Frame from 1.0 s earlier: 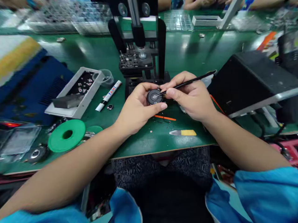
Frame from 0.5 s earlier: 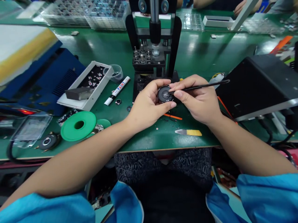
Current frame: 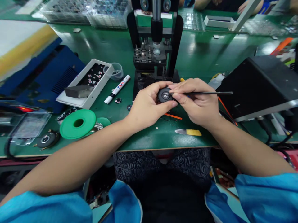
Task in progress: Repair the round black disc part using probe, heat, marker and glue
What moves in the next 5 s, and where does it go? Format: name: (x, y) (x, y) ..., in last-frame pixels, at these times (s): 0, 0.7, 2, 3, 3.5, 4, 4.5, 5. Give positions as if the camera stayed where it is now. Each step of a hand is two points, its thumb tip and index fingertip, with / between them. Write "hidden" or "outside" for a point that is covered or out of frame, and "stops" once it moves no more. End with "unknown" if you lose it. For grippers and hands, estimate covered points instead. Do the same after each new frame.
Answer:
long thin black probe: (200, 93) (200, 95) (202, 93) (200, 97) (200, 98) (199, 99) (203, 95) (203, 96)
left hand: (178, 105)/(174, 86) (177, 103)/(173, 87) (180, 104)/(170, 77) (184, 105)/(167, 84) (184, 105)/(166, 85) (178, 101)/(164, 86) (173, 104)/(166, 84) (176, 104)/(172, 80)

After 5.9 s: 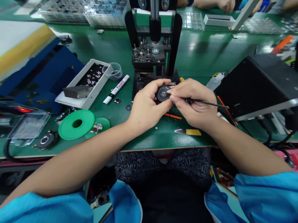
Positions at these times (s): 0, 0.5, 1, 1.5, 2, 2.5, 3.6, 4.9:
long thin black probe: (197, 101) (201, 97) (202, 96) (202, 95) (202, 95) (202, 96) (205, 94) (204, 93)
left hand: (172, 101)/(171, 84) (181, 103)/(171, 75) (184, 105)/(171, 83) stops
right hand: (172, 99)/(170, 101) (173, 97)/(174, 98) (172, 97)/(173, 97) (174, 96)/(176, 97) (173, 99)/(174, 98) (173, 97)/(173, 98) (170, 99)/(176, 98) (174, 97)/(176, 96)

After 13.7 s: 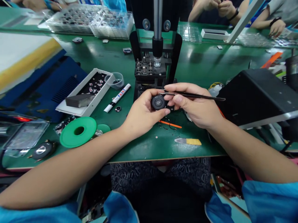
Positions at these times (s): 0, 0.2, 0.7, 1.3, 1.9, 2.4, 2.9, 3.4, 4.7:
round black disc part: (158, 103) (159, 104) (160, 105) (161, 106) (162, 108) (163, 110) (164, 110) (164, 110) (154, 99)
long thin black probe: (193, 95) (187, 101) (189, 102) (190, 104) (191, 103) (193, 103) (192, 103) (193, 104) (210, 88)
left hand: (171, 113)/(164, 95) (171, 113)/(164, 97) (173, 115)/(165, 98) (173, 114)/(167, 99) (173, 115)/(171, 101) (174, 117)/(171, 104) (175, 118)/(172, 105) (175, 119)/(172, 105) (172, 106)/(159, 88)
right hand: (170, 100)/(165, 90) (166, 106)/(163, 98) (168, 107)/(170, 106) (167, 108)/(170, 109) (168, 109)/(171, 109) (169, 111)/(173, 111) (169, 110)/(175, 112) (169, 111)/(174, 112) (184, 86)/(188, 91)

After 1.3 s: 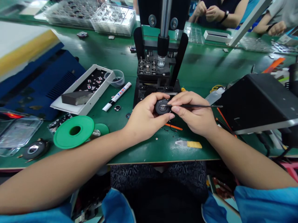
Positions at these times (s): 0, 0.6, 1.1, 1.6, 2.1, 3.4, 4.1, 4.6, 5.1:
round black disc part: (163, 107) (164, 109) (165, 111) (166, 111) (166, 111) (157, 99) (153, 96) (156, 98) (156, 99)
long thin black probe: (193, 106) (195, 105) (196, 105) (196, 105) (197, 106) (216, 91) (184, 103) (190, 109) (190, 112)
left hand: (175, 116)/(169, 99) (176, 117)/(173, 102) (176, 119)/(174, 105) (177, 120)/(174, 106) (178, 121)/(174, 106) (175, 108)/(161, 88) (175, 104)/(157, 83) (176, 112)/(156, 87) (179, 117)/(160, 90)
right hand: (170, 109)/(173, 110) (171, 110)/(174, 111) (172, 112)/(176, 112) (173, 112)/(178, 114) (172, 113)/(177, 114) (190, 87)/(192, 93) (180, 106)/(179, 108) (181, 112)/(182, 111) (182, 113)/(184, 114)

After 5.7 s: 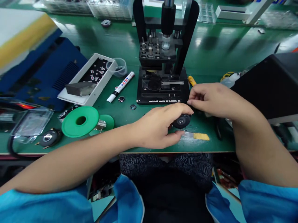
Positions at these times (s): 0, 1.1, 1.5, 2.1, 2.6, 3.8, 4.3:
round black disc part: (182, 120) (164, 91) (164, 92) (166, 95) (170, 98) (173, 104) (173, 104)
small blade with yellow handle: (195, 136) (195, 136) (195, 136) (194, 135) (193, 136) (196, 94) (193, 95)
left hand: (181, 131)/(193, 116) (177, 106)/(168, 83) (172, 108)/(169, 85) (176, 109)/(172, 86) (176, 111)/(176, 90) (179, 117)/(181, 96) (180, 118)/(181, 98)
right hand: (190, 102)/(193, 103) (195, 101)/(193, 97) (195, 97)/(195, 98) (196, 134)/(197, 131) (198, 134)/(200, 136) (184, 100)/(186, 94) (182, 100)/(185, 94)

